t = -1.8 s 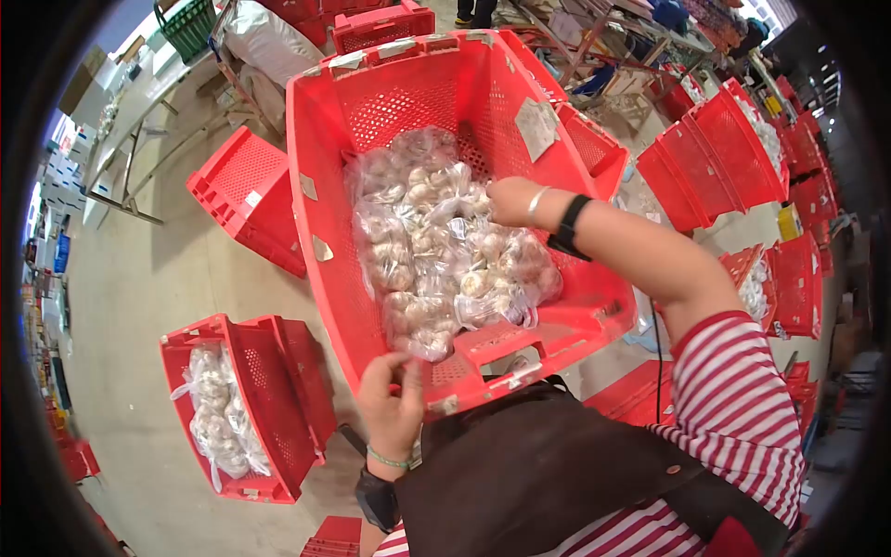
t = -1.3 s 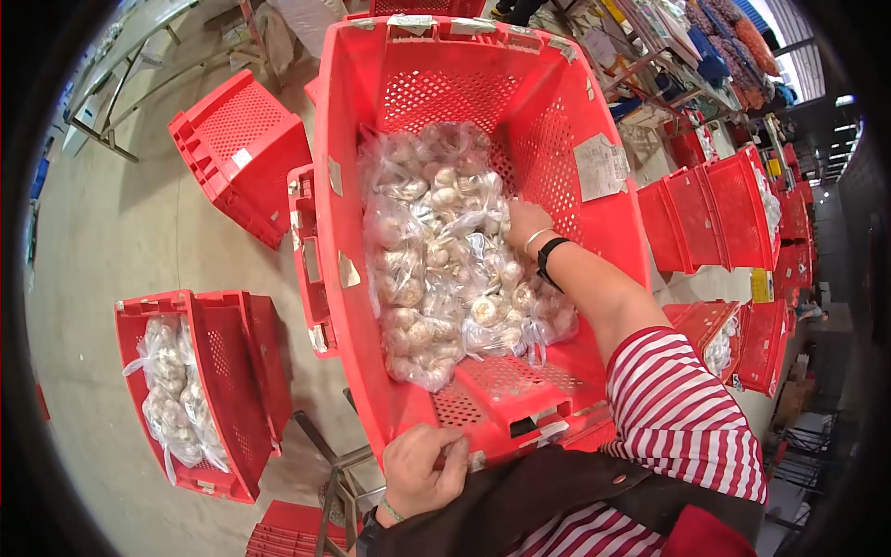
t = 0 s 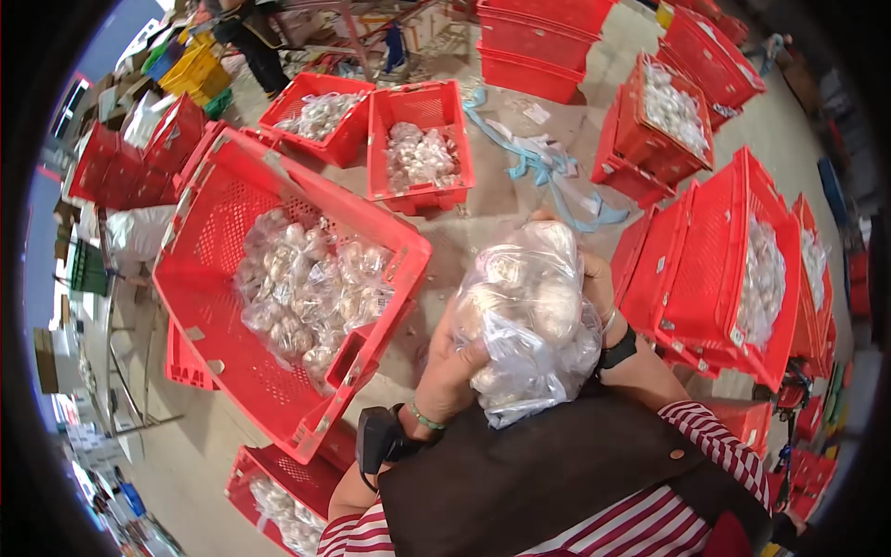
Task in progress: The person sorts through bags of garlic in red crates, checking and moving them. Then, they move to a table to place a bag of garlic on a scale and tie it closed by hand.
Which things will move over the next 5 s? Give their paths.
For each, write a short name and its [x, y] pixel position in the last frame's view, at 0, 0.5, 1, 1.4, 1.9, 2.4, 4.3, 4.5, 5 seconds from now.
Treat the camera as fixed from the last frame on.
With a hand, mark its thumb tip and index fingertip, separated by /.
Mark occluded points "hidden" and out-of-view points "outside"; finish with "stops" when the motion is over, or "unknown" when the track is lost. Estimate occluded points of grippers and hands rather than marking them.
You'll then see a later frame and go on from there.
clear plastic bag of garlic: [526, 320] [524, 326] [514, 347] [508, 346] [495, 313] [494, 295] [782, 250] hidden hidden
left hand: [486, 350]/[485, 290] [515, 347]/[486, 281] outside outside [409, 547]/[441, 525] [453, 314]/[473, 275] [502, 242]/[513, 241] [435, 250]/[443, 242] [268, 407]/[260, 406]
right hand: [567, 262]/[532, 221] [564, 287]/[521, 249] [555, 312]/[501, 269] [539, 320]/[492, 275] [527, 297]/[477, 265] [533, 227]/[489, 230] [797, 279]/[790, 258] [761, 206]/[755, 196] [258, 315]/[256, 304]

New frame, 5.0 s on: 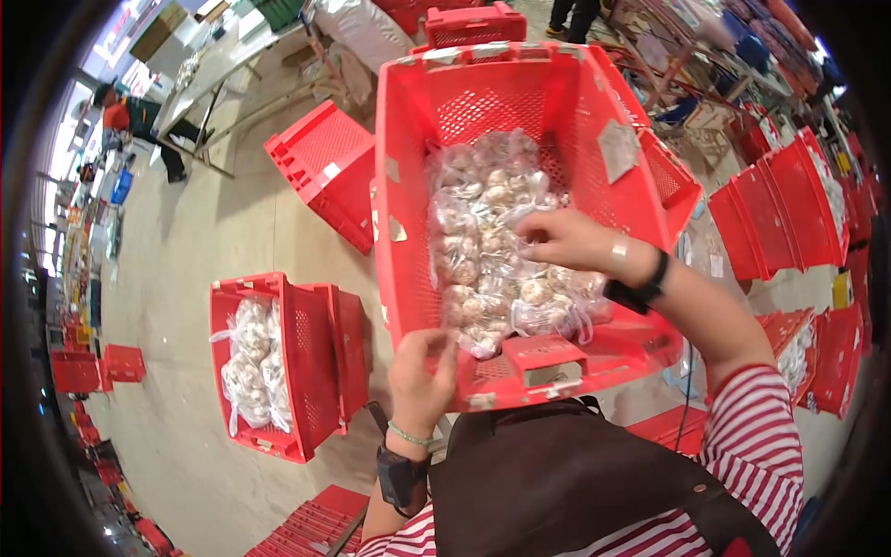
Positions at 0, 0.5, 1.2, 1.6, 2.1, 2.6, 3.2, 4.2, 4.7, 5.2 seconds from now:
clear plastic bag of garlic: [454, 216] [440, 214] [670, 377] [710, 438] [734, 476] [716, 472] [719, 453] [717, 442] [708, 442] [768, 526]
left hand: [454, 348]/[447, 339] [451, 353]/[445, 349] [558, 360]/[611, 330] [656, 438]/[669, 404] [684, 471]/[700, 416] [689, 447]/[693, 408] [688, 442]/[688, 417] [691, 415]/[686, 401] [684, 422]/[675, 410] [709, 409]/[703, 407]
right hand: [525, 255]/[521, 236] [450, 229]/[454, 217] [646, 439]/[630, 442] [763, 424]/[764, 391] [722, 486]/[743, 439] [717, 461]/[719, 414] [718, 432]/[711, 400] [716, 439]/[728, 397] [704, 435]/[707, 413] [758, 527]/[762, 524]

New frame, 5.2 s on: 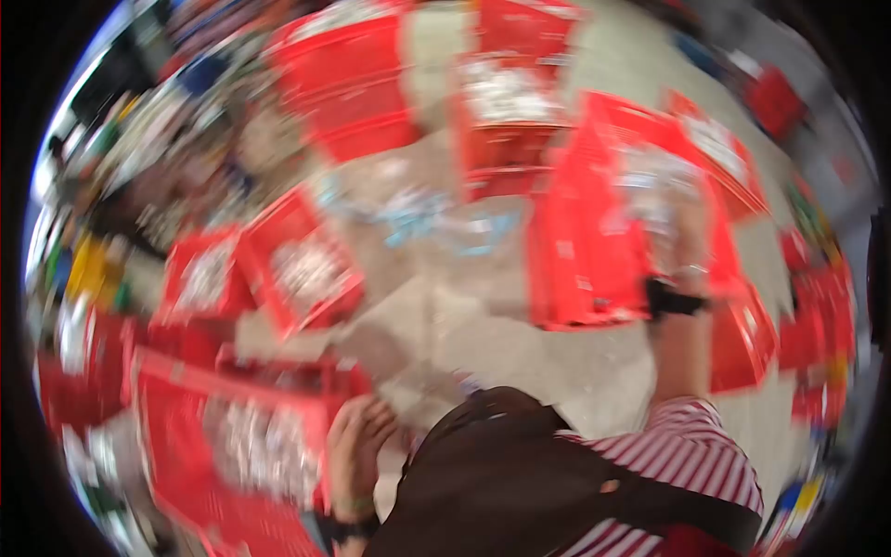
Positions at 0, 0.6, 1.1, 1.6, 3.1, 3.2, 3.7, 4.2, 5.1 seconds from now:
clear plastic bag of garlic: [291, 428] [291, 428] [296, 424] [240, 508] [380, 476] [381, 462] [372, 450] [398, 426] [409, 425]
left hand: [353, 415]/[368, 400] [289, 547]/[286, 544] [290, 549]/[291, 548] [256, 544]/[252, 516] [309, 466]/[347, 427] [320, 477]/[336, 428] [323, 450]/[351, 418] [408, 467]/[360, 422] [355, 417]/[386, 391]
right hand: [657, 201]/[656, 189] [257, 459]/[239, 450] [310, 423]/[298, 416] [220, 493]/[208, 476] [397, 453]/[362, 400] [396, 425]/[372, 392] [416, 471]/[372, 400] [411, 376]/[389, 379] [414, 384]/[404, 349]

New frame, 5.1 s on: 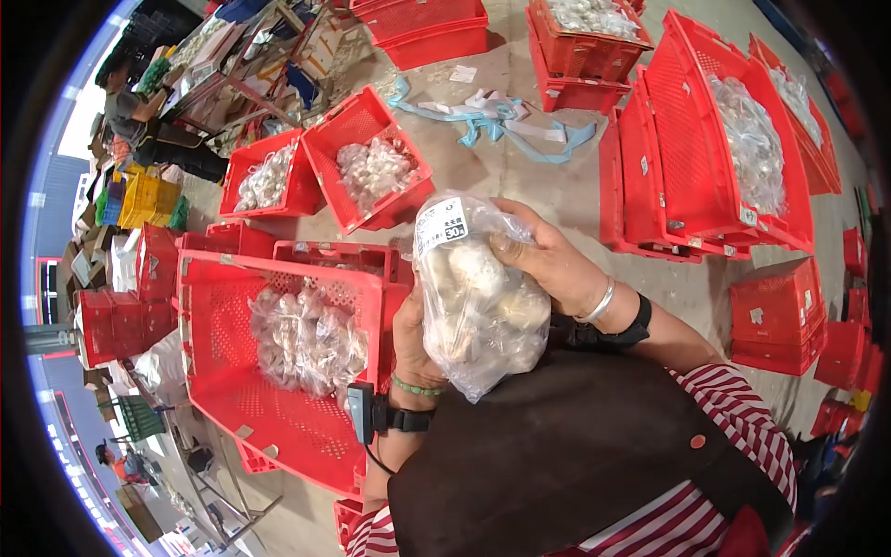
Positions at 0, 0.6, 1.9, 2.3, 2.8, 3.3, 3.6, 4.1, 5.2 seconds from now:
clear plastic bag of garlic: [479, 292] [552, 229] [573, 224] [537, 230] [499, 247] [479, 257] [496, 225] [518, 172] [389, 12]
left hand: [416, 281]/[456, 256] [500, 227]/[525, 212] [543, 230]/[524, 193] [515, 241]/[496, 207] [474, 260]/[457, 224] [454, 282]/[441, 240] [481, 242]/[463, 202] [494, 189]/[485, 153] [371, 23]/[374, 15]
right hand: [492, 240]/[481, 209] [573, 195]/[557, 159] [576, 211]/[553, 168] [543, 260]/[519, 197] [510, 279]/[477, 218] [495, 291]/[456, 232] [515, 247]/[473, 197] [541, 178]/[501, 151] [399, 7]/[391, 14]

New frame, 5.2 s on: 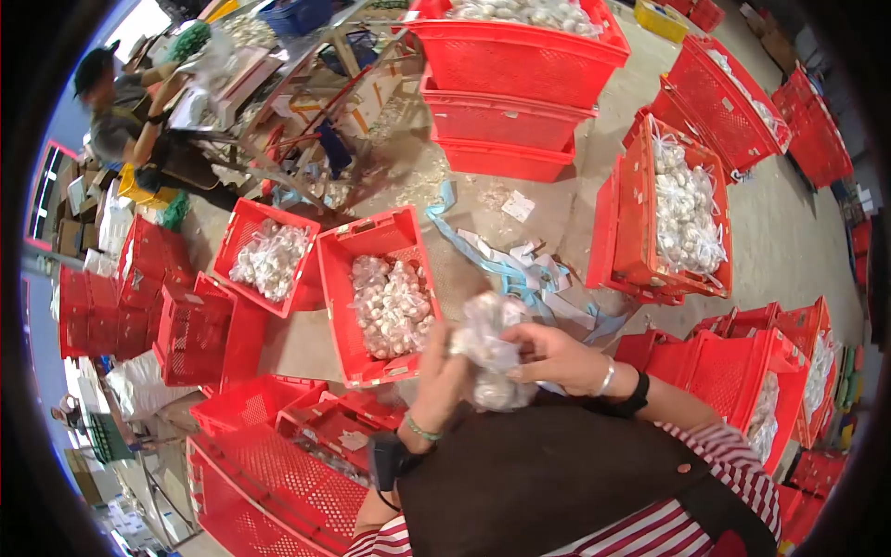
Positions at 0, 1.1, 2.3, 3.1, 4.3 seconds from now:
clear plastic bag of garlic: [493, 351] [282, 60] [288, 37] stops
left hand: [460, 358]/[467, 331] [274, 68]/[270, 71] [293, 39]/[291, 34] [292, 34]/[291, 31] [291, 32]/[289, 31]
right hand: [513, 379]/[494, 342] [286, 55]/[289, 58] [302, 29]/[299, 29] [291, 23]/[286, 24] [295, 27]/[288, 25]

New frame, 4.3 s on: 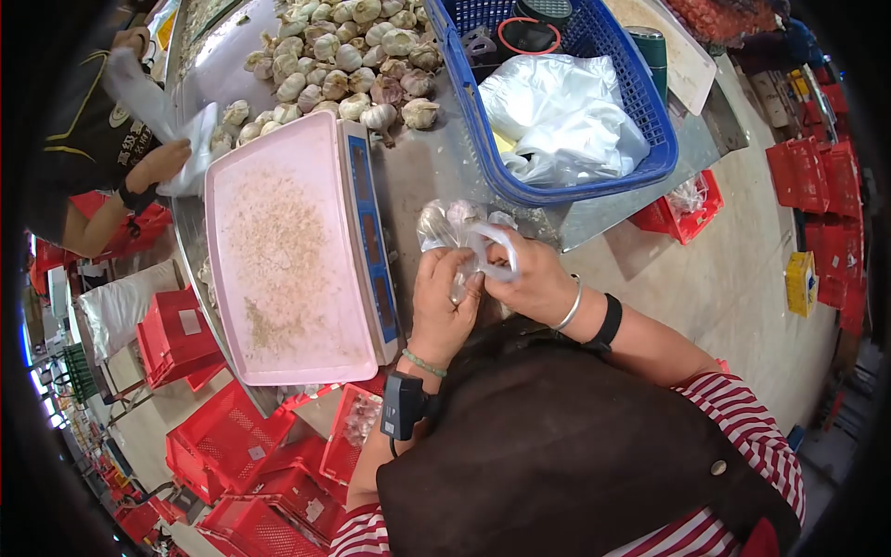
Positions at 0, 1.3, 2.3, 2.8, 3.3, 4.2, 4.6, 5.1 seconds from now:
clear plastic bag of garlic: [464, 248] [469, 248] [477, 249] [479, 254] stops
left hand: [474, 274]/[469, 263] [489, 280]/[483, 265] [492, 279]/[490, 262] [491, 288]/[488, 275] [489, 289]/[490, 278] [494, 286]/[492, 275] stops
right hand: [492, 270]/[485, 229] [501, 266]/[509, 238] [508, 261]/[509, 239] [521, 266]/[515, 238] [520, 271]/[496, 234] [518, 281]/[517, 273] [518, 270]/[518, 260] [517, 272]/[509, 262]

